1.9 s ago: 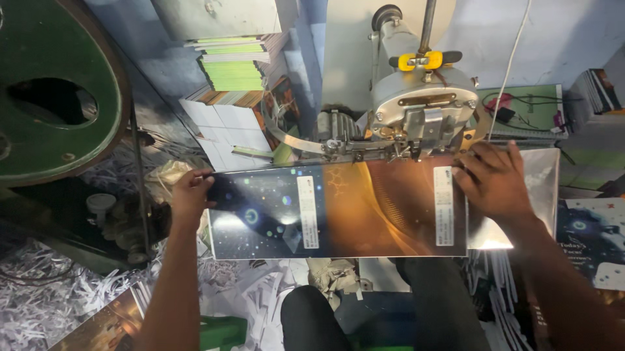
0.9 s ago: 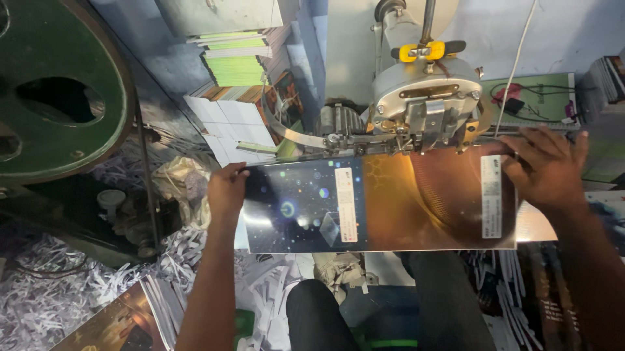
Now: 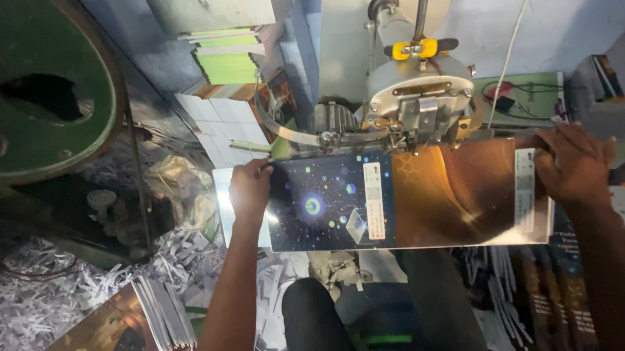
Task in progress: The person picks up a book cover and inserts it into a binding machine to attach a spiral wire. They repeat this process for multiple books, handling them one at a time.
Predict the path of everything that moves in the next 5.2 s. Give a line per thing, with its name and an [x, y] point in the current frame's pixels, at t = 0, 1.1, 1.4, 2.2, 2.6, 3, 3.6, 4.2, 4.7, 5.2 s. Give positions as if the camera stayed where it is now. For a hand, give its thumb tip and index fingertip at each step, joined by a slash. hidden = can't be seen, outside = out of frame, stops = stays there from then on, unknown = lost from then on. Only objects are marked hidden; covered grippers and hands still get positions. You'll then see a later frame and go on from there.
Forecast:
long blue and brown booklet: [398, 197] [436, 199] [452, 199] [499, 185] [520, 188] [555, 185] [573, 184] outside outside outside
left hand: [270, 169]/[264, 160] [299, 186]/[305, 180] [316, 190]/[323, 180] [350, 193]/[359, 173] [367, 194]/[375, 175] [383, 203]/[390, 178] [385, 203]/[393, 180] [381, 206]/[386, 176] [389, 210]/[393, 177] [388, 210]/[392, 178]
right hand: [544, 158]/[548, 141] [451, 166]/[462, 144] [433, 171]/[442, 142] [448, 168]/[458, 144] [425, 174]/[429, 147] [448, 171]/[452, 144] [476, 175]/[472, 138] [582, 161]/[565, 134] outside outside

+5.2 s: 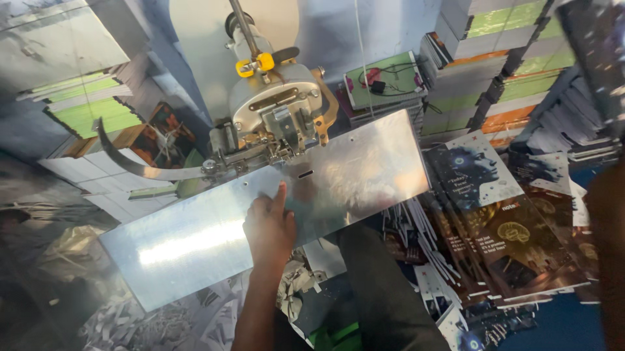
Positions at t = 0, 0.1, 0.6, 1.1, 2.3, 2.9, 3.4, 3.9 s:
long blue and brown booklet: [607, 88] [594, 129] [486, 216] [486, 216] [486, 216] [486, 216] hidden hidden
left hand: [290, 215]/[283, 185] [291, 215]/[283, 185] [293, 222]/[284, 190] [249, 243]/[241, 233] outside outside outside outside
right hand: [557, 184]/[567, 173] [535, 190]/[547, 177] [443, 215]/[442, 205] [400, 181]/[395, 164] [183, 233]/[169, 201] [186, 232]/[169, 202] [173, 276]/[157, 257] outside

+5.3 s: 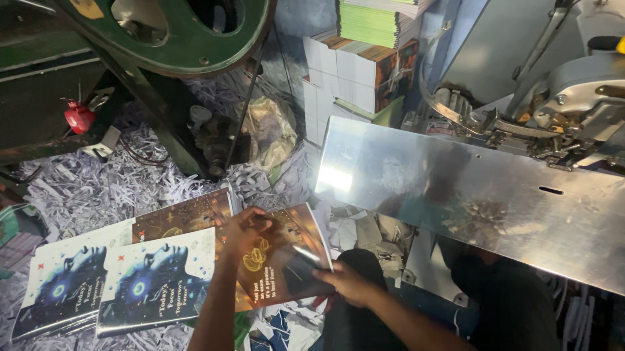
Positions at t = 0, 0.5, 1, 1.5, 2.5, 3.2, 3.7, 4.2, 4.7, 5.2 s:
long blue and brown booklet: [217, 271] [242, 256] [257, 229] [254, 239] [248, 169] [297, 141] [339, 161] [391, 174] [413, 180] [433, 191]
left hand: [269, 223]/[266, 214] [202, 207]/[170, 188] [117, 265]/[106, 234] [104, 238]/[101, 219] [55, 147]/[51, 125] [165, 56]/[173, 55] [233, 105]/[239, 92] [275, 116]/[281, 101] [293, 121]/[298, 108] [307, 127]/[313, 112]
right hand: [317, 272]/[311, 275] [358, 268]/[353, 277] [374, 253]/[372, 254] [409, 218]/[382, 234] [413, 222]/[405, 223] [439, 164]/[427, 166] [471, 175]/[483, 189] [537, 186]/[538, 199] [569, 202]/[601, 212] [585, 217]/[614, 183]

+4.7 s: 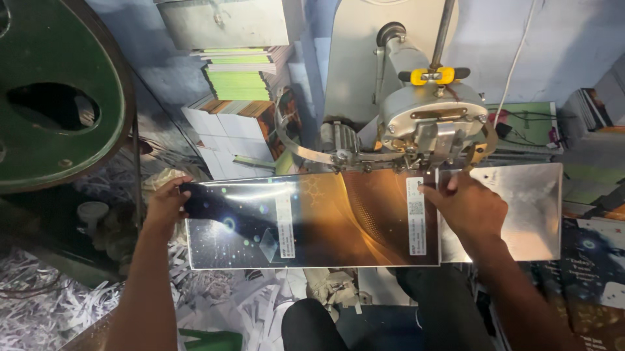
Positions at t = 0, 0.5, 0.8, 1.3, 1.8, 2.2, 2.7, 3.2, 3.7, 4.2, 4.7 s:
long blue and brown booklet: [303, 220] [320, 224] [320, 225] [353, 223] [371, 223] [385, 219] [407, 219] [426, 218] [451, 217] [466, 219] [497, 218]
left hand: [190, 195]/[191, 181] [206, 196]/[207, 180] [201, 198]/[194, 179] [233, 194]/[229, 180] [248, 197]/[242, 181] [261, 194]/[256, 178] [280, 195]/[273, 178] [290, 203]/[291, 190] [306, 205]/[312, 191] [325, 204]/[332, 193] [348, 211]/[358, 188]
right hand: [425, 194]/[451, 193] [440, 202]/[447, 170] [440, 202]/[446, 168] [478, 199]/[486, 166] [498, 196]/[508, 164] [513, 196]/[522, 163] [538, 193]/[551, 160] [485, 183]/[496, 165] [451, 193]/[454, 165] [436, 195]/[441, 168] [458, 194]/[465, 168]

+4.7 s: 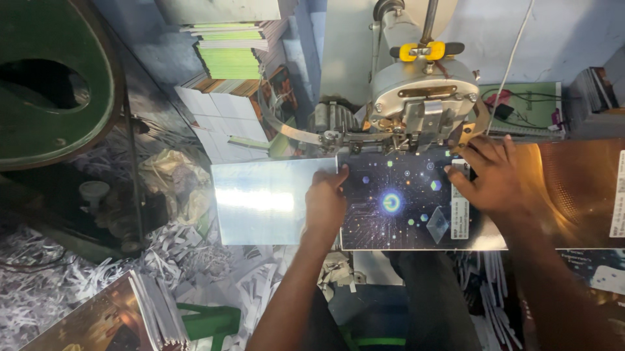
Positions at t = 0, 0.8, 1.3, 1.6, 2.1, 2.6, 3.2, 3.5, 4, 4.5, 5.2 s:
long blue and brown booklet: [483, 198] [523, 194] [544, 197] [547, 194] [551, 197] [604, 208] outside outside [587, 284] stops
left hand: [336, 190]/[347, 166] [371, 188]/[381, 164] [389, 199]/[395, 170] [393, 196]/[399, 168] [395, 199]/[403, 174] [395, 200]/[399, 175] [396, 202]/[400, 175] [396, 203]/[401, 175] [396, 205]/[401, 177] [391, 202]/[396, 177] [341, 197]/[334, 194]
right hand: [447, 174]/[455, 147] [428, 173]/[435, 143] [447, 174]/[456, 144] [455, 175]/[462, 150] [540, 181]/[524, 140] [606, 183]/[600, 161] outside outside [543, 257]/[538, 247] [558, 218]/[565, 191] [388, 206]/[382, 185]

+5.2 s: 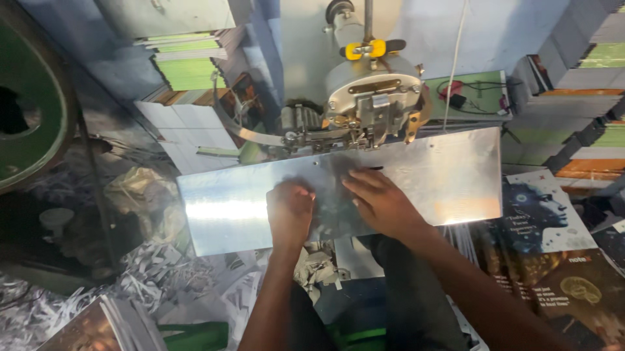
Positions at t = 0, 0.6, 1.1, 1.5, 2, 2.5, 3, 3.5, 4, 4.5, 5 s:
long blue and brown booklet: [83, 331] [83, 331] [83, 331] [83, 331] [83, 331] [83, 331] outside outside outside outside outside
left hand: [310, 198]/[303, 195] [265, 220]/[260, 210] [183, 285]/[167, 274] outside/[117, 349] outside/[121, 350] outside/[119, 349] outside outside/[136, 347] outside/[168, 334] outside/[195, 331] [161, 294]/[150, 285]
right hand: [355, 201]/[347, 182] [284, 192]/[268, 171] [258, 195]/[252, 164] [258, 194]/[251, 163] [257, 191]/[250, 160] [257, 191]/[250, 161] [259, 194]/[252, 163] [259, 192]/[250, 163] [197, 299]/[204, 276] [203, 317]/[202, 313] [210, 315]/[209, 301]

